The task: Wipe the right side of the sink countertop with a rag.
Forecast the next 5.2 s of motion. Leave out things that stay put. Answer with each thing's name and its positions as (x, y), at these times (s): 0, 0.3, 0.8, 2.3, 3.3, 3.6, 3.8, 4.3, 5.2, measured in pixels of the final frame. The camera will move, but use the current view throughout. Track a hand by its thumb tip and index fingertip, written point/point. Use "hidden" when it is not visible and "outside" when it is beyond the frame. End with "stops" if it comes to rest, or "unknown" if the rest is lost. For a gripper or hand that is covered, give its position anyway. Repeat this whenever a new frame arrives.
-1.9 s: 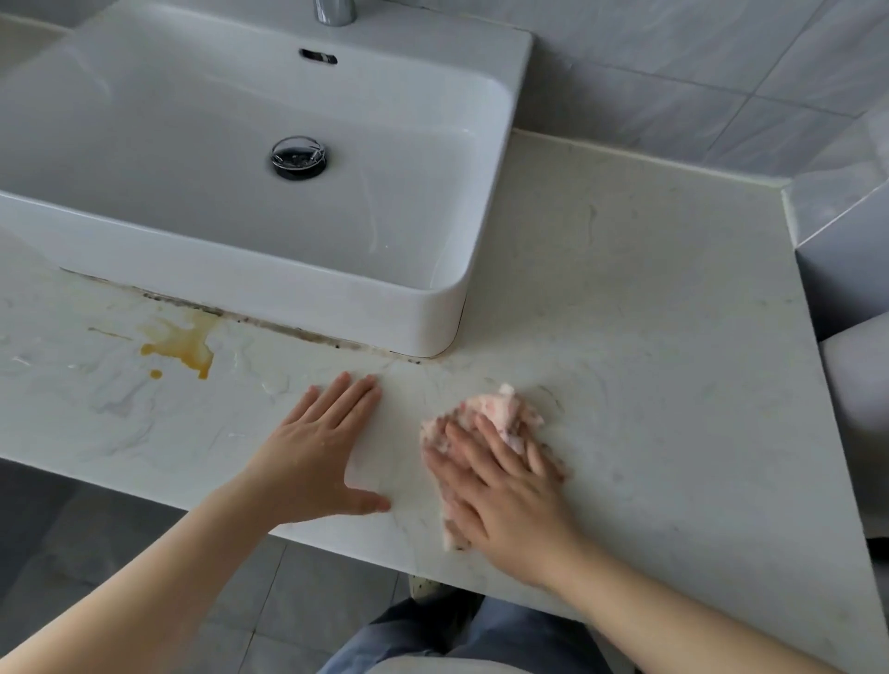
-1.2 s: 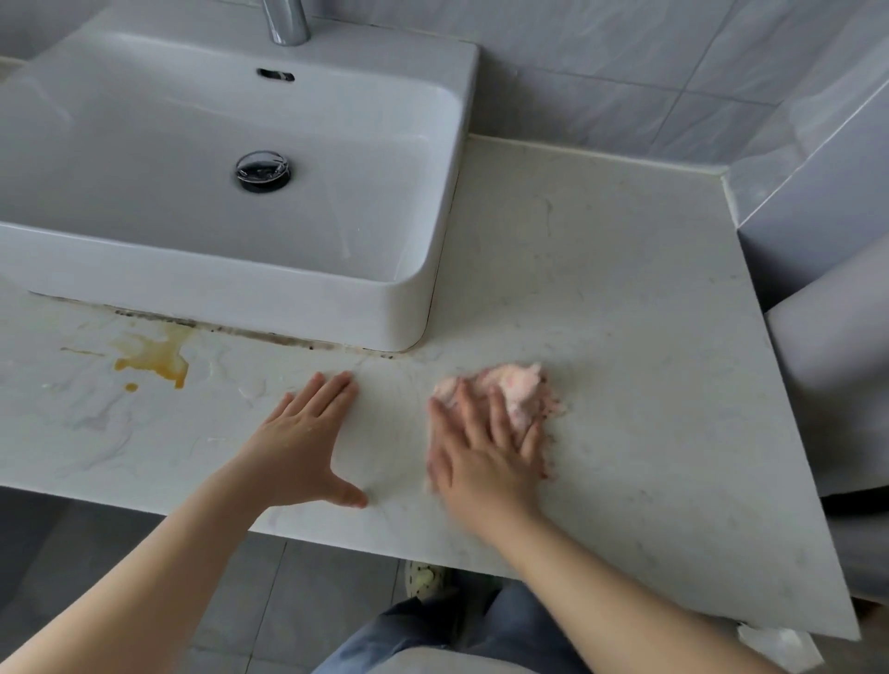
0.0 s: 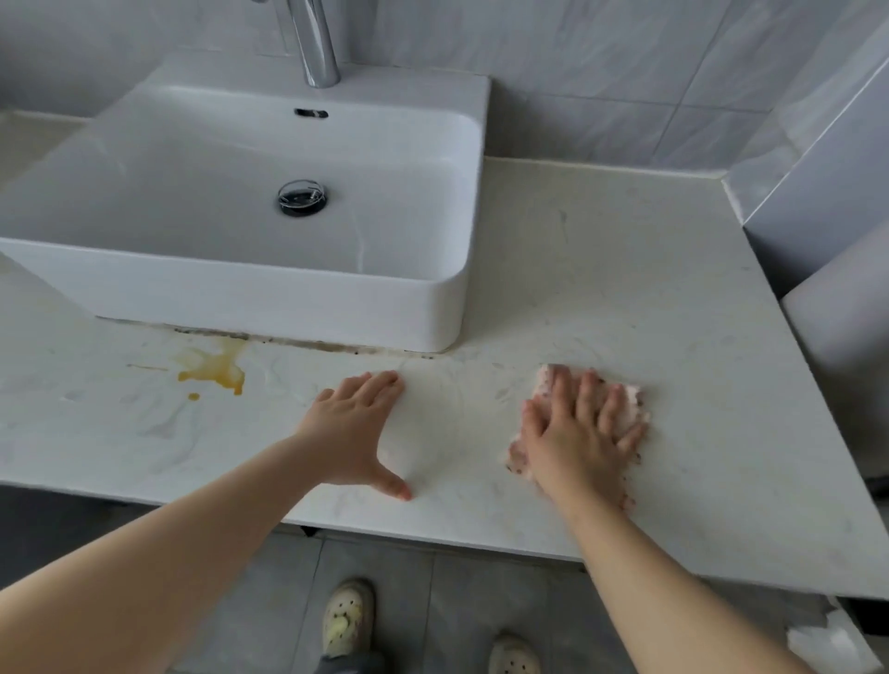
pink rag: (581, 428) (537, 460) (479, 451) (379, 447) (319, 442) (245, 450) (345, 426) (313, 409) (303, 406)
left hand: (412, 490)/(404, 367) (348, 493)/(369, 381) (303, 491)/(323, 374) (291, 488)/(305, 359) (181, 445)/(192, 332) (99, 437)/(149, 334) (100, 443)/(151, 336) (102, 457)/(154, 339) (117, 458)/(154, 341)
right hand: (510, 408)/(531, 373) (494, 431)/(511, 391) (436, 413)/(470, 377) (334, 424)/(360, 377) (285, 417)/(324, 367) (218, 423)/(264, 372) (312, 389)/(359, 356) (284, 373)/(335, 348) (262, 380)/(313, 349)

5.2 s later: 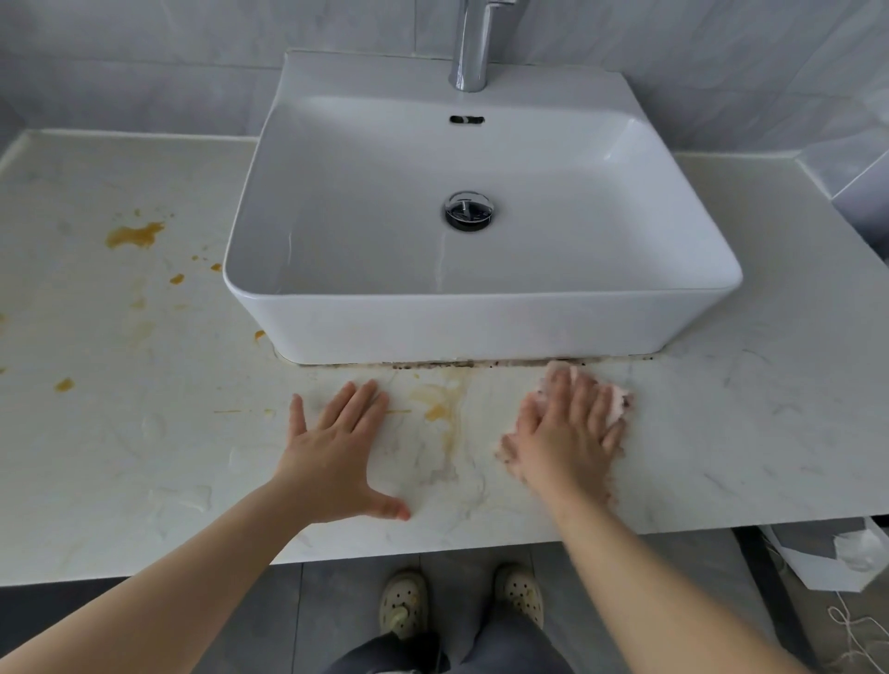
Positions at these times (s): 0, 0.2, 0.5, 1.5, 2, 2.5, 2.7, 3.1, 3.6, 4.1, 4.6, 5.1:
pink rag: (569, 425) (529, 462) (510, 445) (531, 418) (535, 420) (555, 416) (562, 420) (582, 426) (508, 426) (388, 433) (355, 432) (343, 431)
left hand: (414, 510)/(382, 381) (407, 512)/(381, 382) (406, 513)/(376, 379) (405, 509)/(363, 373) (409, 507)/(357, 376) (411, 509)/(359, 374) (413, 509)/(358, 375) (409, 507)/(357, 372) (326, 512)/(314, 379) (315, 506)/(294, 369) (292, 513)/(268, 366) (280, 517)/(256, 370)
right hand: (518, 405)/(549, 366) (482, 429)/(504, 388) (474, 426)/(486, 396) (488, 411)/(486, 361) (502, 407)/(497, 359) (520, 411)/(509, 366) (519, 403)/(535, 353) (549, 402)/(566, 355) (456, 399)/(480, 354) (333, 421)/(360, 368) (310, 430)/(321, 396) (286, 424)/(299, 389)

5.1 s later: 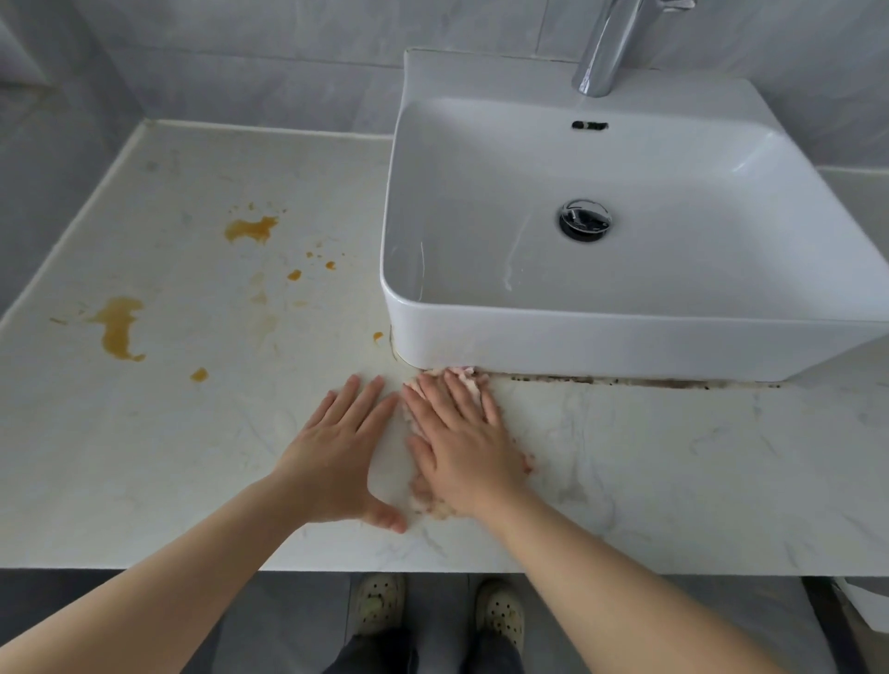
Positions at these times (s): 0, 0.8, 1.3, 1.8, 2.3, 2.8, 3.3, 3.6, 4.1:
pink rag: (461, 439) (516, 457) (484, 456) (466, 483) (471, 477) (401, 497) (429, 466) (318, 487) (333, 484)
left hand: (418, 524)/(388, 373) (409, 511)/(395, 377) (400, 516)/(395, 380) (399, 519)/(394, 379) (393, 513)/(391, 379) (243, 470)/(247, 416) (214, 459)/(230, 424) (198, 464)/(209, 419) (198, 467)/(210, 428)
right hand: (410, 429)/(414, 393) (470, 426)/(492, 379) (432, 443)/(458, 388) (410, 482)/(427, 427) (420, 469)/(441, 413) (345, 478)/(375, 413) (390, 438)/(415, 390) (260, 493)/(295, 435) (284, 472)/(318, 412)

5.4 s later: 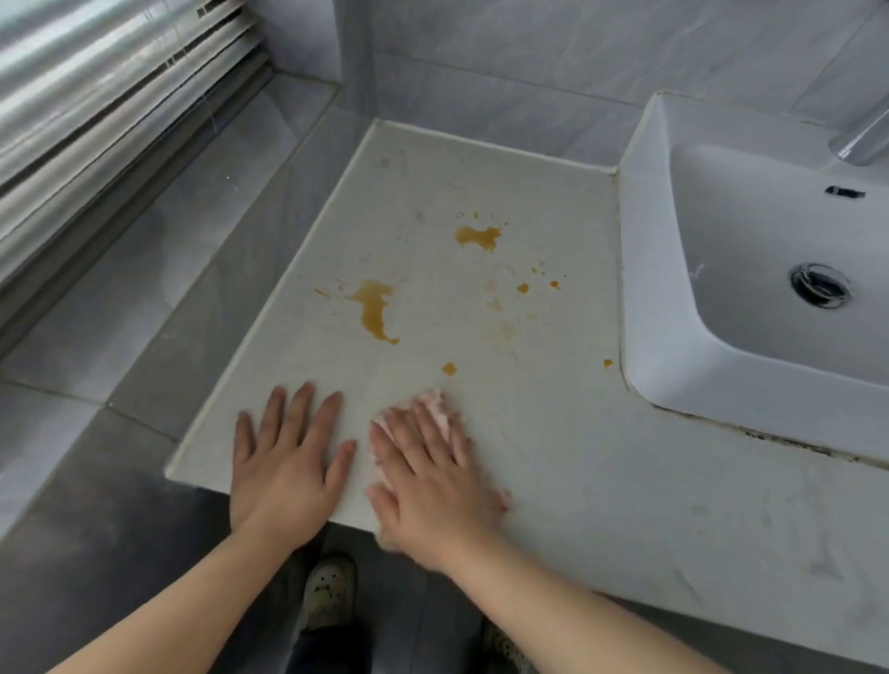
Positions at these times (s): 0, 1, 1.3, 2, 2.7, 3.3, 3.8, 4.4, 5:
pink rag: (428, 466) (288, 407) (376, 419) (526, 377) (543, 383) (401, 377) (382, 315) (392, 296) (330, 316)
left hand: (345, 439)/(330, 387) (238, 477)/(232, 455) (270, 452)/(274, 436) (352, 386)/(322, 330) (352, 366)/(306, 347) (323, 356)/(309, 322) (304, 367)/(285, 351) (289, 371)/(276, 353) (288, 372)/(279, 355)
right hand: (374, 480)/(382, 425) (233, 414)/(222, 369) (331, 452)/(324, 407) (482, 370)/(499, 333) (511, 369)/(519, 333) (360, 380)/(345, 344) (343, 311)/(335, 276) (358, 280)/(371, 246) (286, 311)/(282, 269)

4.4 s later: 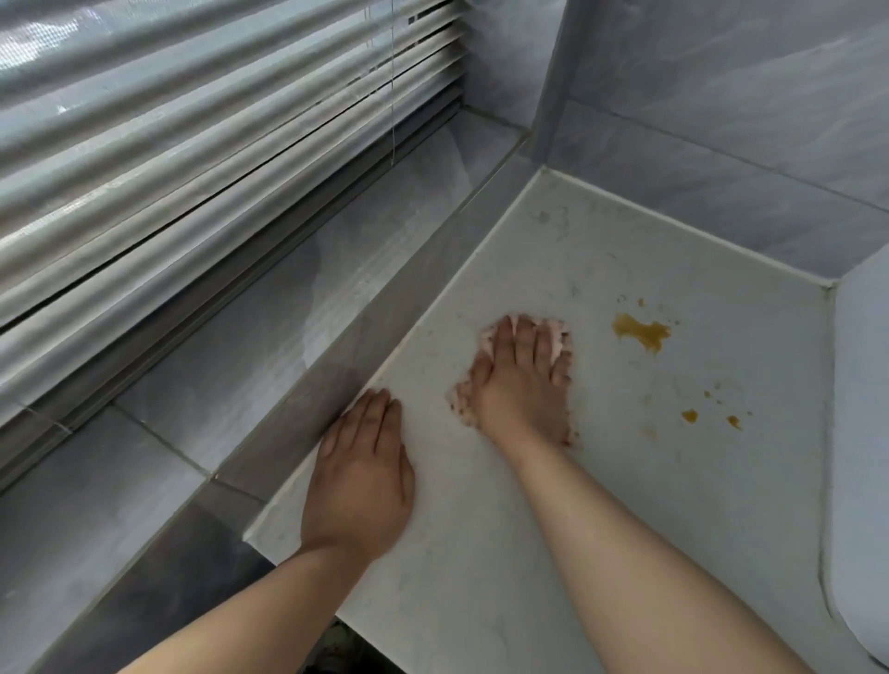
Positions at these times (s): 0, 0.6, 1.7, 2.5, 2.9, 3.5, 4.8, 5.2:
pink rag: (521, 378) (448, 386) (581, 458) (703, 544) (764, 504) (660, 515) (668, 482) (622, 364)
left hand: (393, 445)/(381, 413) (392, 447)/(384, 416) (443, 462)/(419, 417) (544, 451)/(519, 386) (545, 433)/(510, 369) (556, 435)/(510, 366) (543, 367)/(508, 307) (539, 364)/(509, 300)
right hand: (489, 352)/(511, 314) (405, 370)/(412, 320) (518, 457)/(533, 416) (632, 532)/(657, 493) (706, 479)/(740, 443) (610, 504)/(631, 442) (615, 463)/(623, 419) (577, 349)/(591, 314)

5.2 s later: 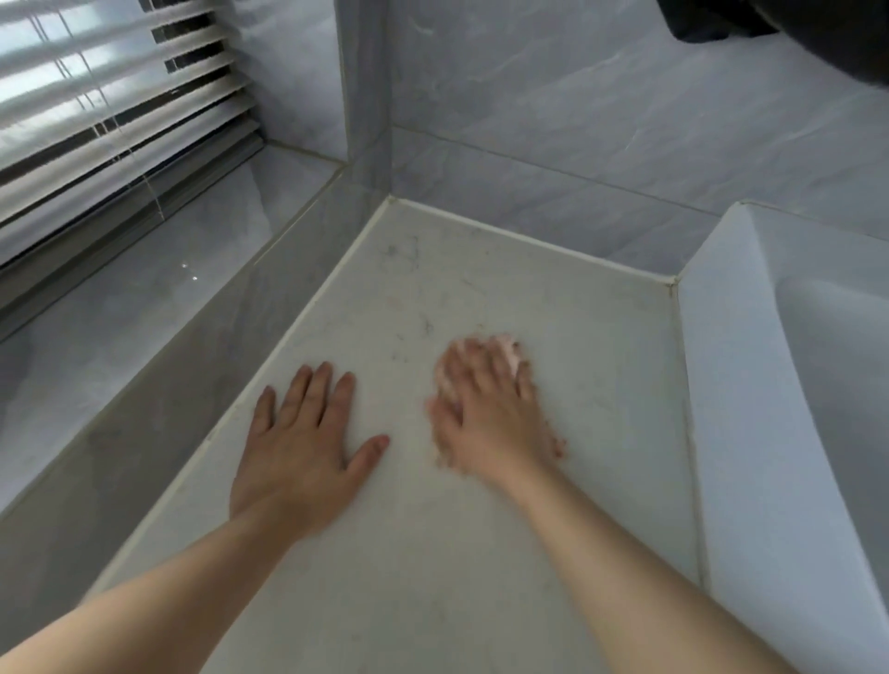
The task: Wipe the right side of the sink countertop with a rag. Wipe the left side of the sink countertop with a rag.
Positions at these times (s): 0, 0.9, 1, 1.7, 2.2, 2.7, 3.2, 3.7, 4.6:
pink rag: (489, 402) (463, 411) (452, 496) (498, 454) (483, 451) (573, 395) (507, 405) (431, 337) (361, 466)
left hand: (378, 432)/(349, 355) (354, 421)/(349, 356) (357, 412)/(348, 357) (355, 410)/(346, 356) (355, 416)/(348, 358) (354, 410)/(347, 357) (352, 422)/(348, 356) (356, 417)/(333, 367) (303, 448)/(282, 422)
right hand: (437, 396)/(452, 351) (416, 418)/(418, 374) (401, 506)/(393, 455) (512, 406)/(479, 404) (460, 454)/(450, 427) (520, 391)/(528, 364) (477, 420)/(476, 390) (407, 358)/(396, 349) (340, 499)/(338, 460)

